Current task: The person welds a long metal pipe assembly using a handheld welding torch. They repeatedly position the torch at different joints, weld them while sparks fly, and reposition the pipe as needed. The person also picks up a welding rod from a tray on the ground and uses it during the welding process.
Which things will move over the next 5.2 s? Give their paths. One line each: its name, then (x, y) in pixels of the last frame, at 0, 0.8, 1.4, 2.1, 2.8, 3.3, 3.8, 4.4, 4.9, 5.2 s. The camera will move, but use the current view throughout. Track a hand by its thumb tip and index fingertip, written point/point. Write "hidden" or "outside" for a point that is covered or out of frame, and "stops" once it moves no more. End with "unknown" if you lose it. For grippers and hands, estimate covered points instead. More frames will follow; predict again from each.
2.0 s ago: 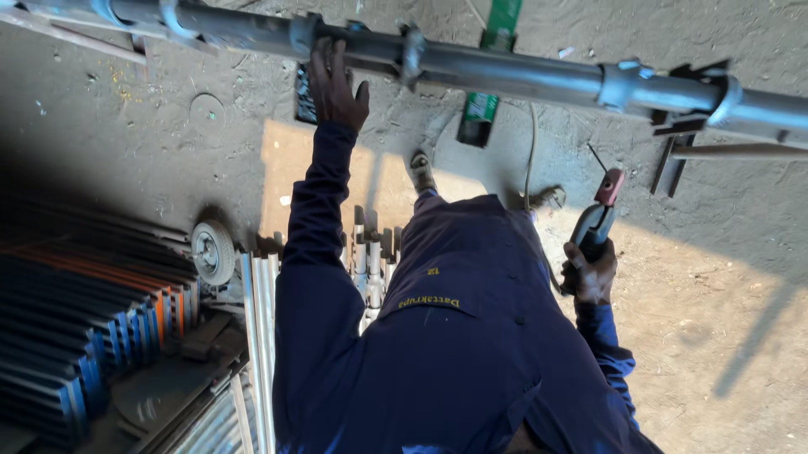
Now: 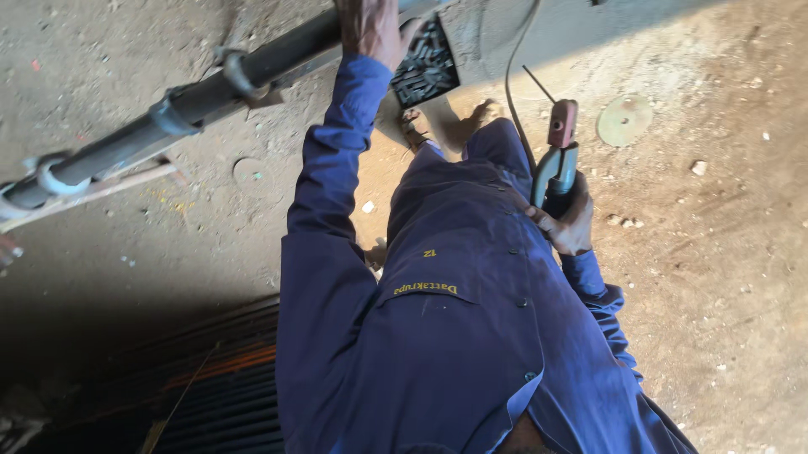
welding electrode holder with red head: (558, 158) (430, 153) (353, 167) (318, 161) (306, 155) (306, 154) (304, 153) (315, 150) (304, 151) (301, 149)
long steel pipe with collars: (250, 73) (251, 69) (266, 65) (242, 66) (238, 65) (236, 67) stops
left hand: (417, 20)/outside (260, 91)/(231, 45) (271, 90)/(251, 37) (246, 89)/(231, 42) (241, 87)/(228, 40) (238, 88)/(228, 42) (233, 88)/(221, 42) stops
right hand: (527, 210)/(558, 174) (420, 209)/(441, 164) (328, 218)/(365, 176) (297, 213)/(334, 173) (287, 207)/(324, 167) (287, 207)/(318, 169) (287, 207)/(314, 172) (294, 202)/(326, 169) (286, 200)/(318, 167) (284, 201)/(312, 169)

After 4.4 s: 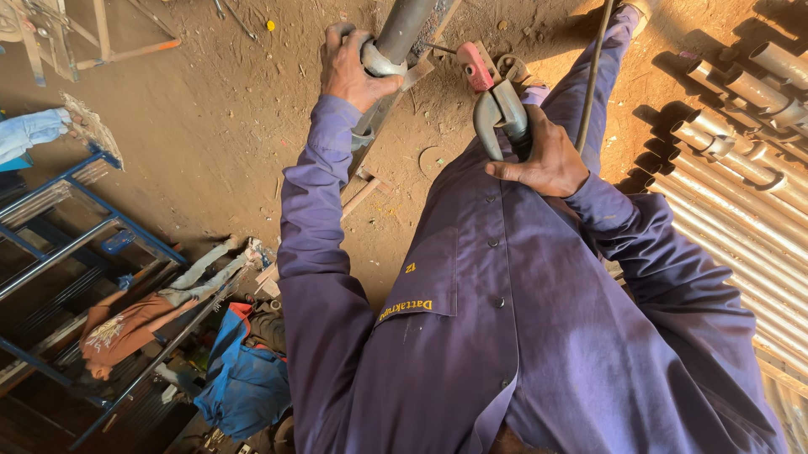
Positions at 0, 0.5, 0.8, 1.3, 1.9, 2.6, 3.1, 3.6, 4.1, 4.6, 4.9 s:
welding electrode holder with red head: (495, 101) (482, 108) (478, 108) (476, 108) (475, 105) (495, 97) (481, 103) (479, 105) (479, 102) (530, 75) (537, 76)
long steel pipe with collars: (384, 58) (386, 57) (386, 60) (386, 55) (386, 55) (387, 56) (385, 55) (389, 54) (391, 50) (403, 30) (408, 19)
left hand: (393, 78)/(369, 40) (395, 78)/(369, 35) (396, 76)/(369, 39) (402, 77)/(368, 32) (402, 80)/(367, 29) (400, 79)/(373, 32) (396, 78)/(369, 31) (400, 79)/(370, 30) (405, 71)/(372, 24) (418, 57)/(377, 11) (422, 48)/(381, 2)
right hand: (490, 171)/(514, 118) (481, 172)/(503, 121) (479, 174)/(497, 127) (475, 175)/(495, 124) (475, 172)/(494, 121) (488, 166)/(515, 113) (480, 174)/(501, 114) (479, 174)/(499, 114) (482, 167)/(503, 114) (519, 147)/(543, 98) (522, 152)/(551, 95)

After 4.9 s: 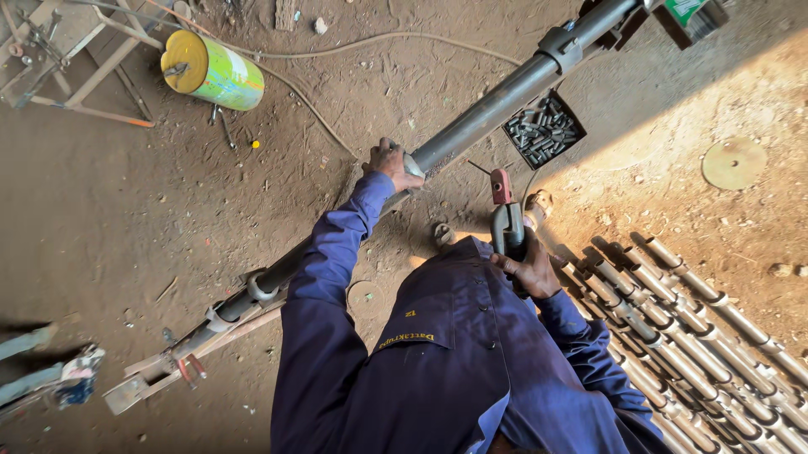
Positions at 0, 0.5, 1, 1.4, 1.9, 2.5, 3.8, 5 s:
welding electrode holder with red head: (506, 214) (518, 215) (525, 169) (500, 100) (471, 94) (456, 105) (451, 109) (486, 121)
long steel pipe with collars: (415, 165) (422, 162) (416, 175) (417, 184) (413, 194) (414, 200) (410, 201) (411, 194)
left hand: (420, 185)/(399, 150) (427, 183)/(405, 147) (353, 189)/(333, 181) (327, 213)/(318, 214) (325, 221)/(320, 218) (325, 227)/(316, 222) (325, 224)/(318, 223) (325, 220)/(321, 219)
right hand: (493, 257)/(509, 231) (503, 262)/(523, 237) (522, 243)/(546, 166) (533, 151)/(520, 82) (497, 105)/(475, 89) (481, 110)/(456, 102) (476, 115)/(451, 108) (516, 168)/(502, 102)

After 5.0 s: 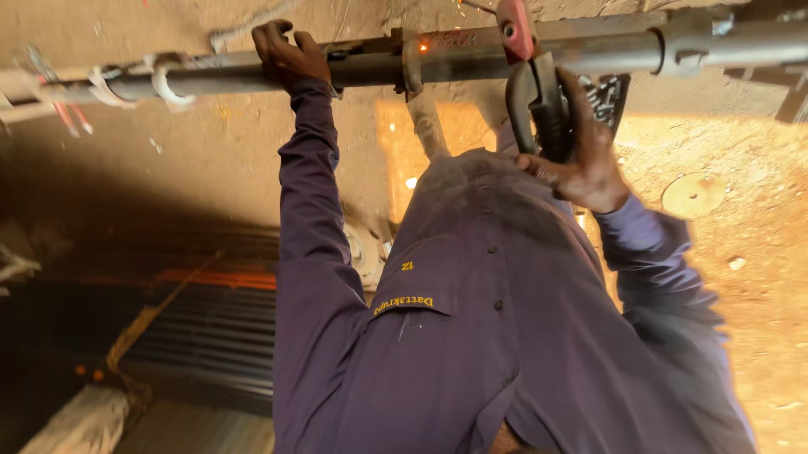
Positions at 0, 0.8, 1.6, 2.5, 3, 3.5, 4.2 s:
welding electrode holder with red head: (532, 83) (440, 151) (437, 145) (437, 145) (435, 146) (437, 144) (490, 173)
long steel pipe with collars: (410, 64) (425, 51) (417, 55) (419, 55) (419, 55) (418, 54) (427, 42)
left hand: (292, 34)/(287, 31) (314, 18)/(299, 10) (316, 16)/(288, 3) (317, 16)/(286, 0) (317, 13)/outside (316, 16)/(288, 1) (357, 39)/(335, 5)
right hand: (517, 162)/(565, 71) (405, 203)/(468, 151) (407, 195)/(464, 142) (409, 196)/(464, 142) (406, 197)/(464, 143) (411, 194)/(464, 141) (450, 214)/(512, 176)

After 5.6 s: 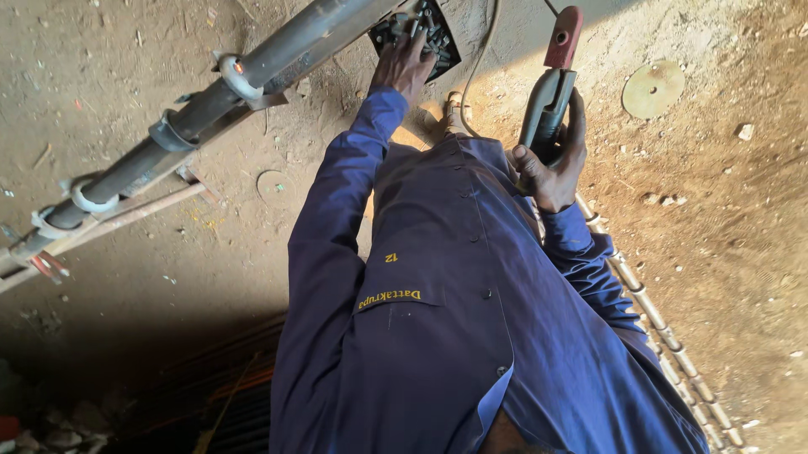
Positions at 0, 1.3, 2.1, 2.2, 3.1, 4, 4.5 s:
welding electrode holder with red head: (550, 91) (543, 73) (364, 104) (345, 115) (255, 143) (227, 143) (211, 144)
small metal pin: (414, 25) hidden (158, 133) (163, 113) stops
left hand: (420, 61)/(431, 47) (431, 31)/(427, 2) (191, 108)/(183, 110) (201, 102)/(192, 100) (204, 104)/(198, 99) (163, 166)/(128, 157) (161, 173)/(131, 172)
right hand: (514, 150)/(573, 91) (515, 137)/(571, 76) (361, 171)/(391, 97) (343, 183)/(372, 111) (268, 202)/(268, 130) (253, 201)/(234, 124) (243, 203)/(219, 125)

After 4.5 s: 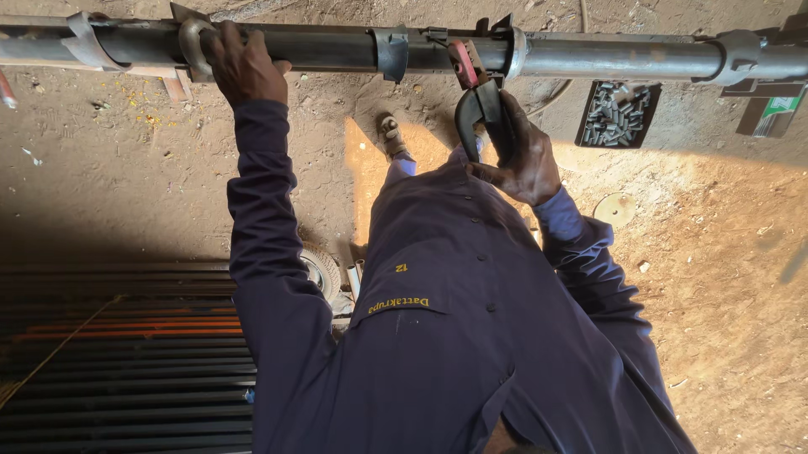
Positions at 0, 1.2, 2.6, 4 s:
right hand: (465, 171)/(507, 91) (457, 164)/(495, 86) (453, 160)/(496, 78) (452, 159)/(475, 88)

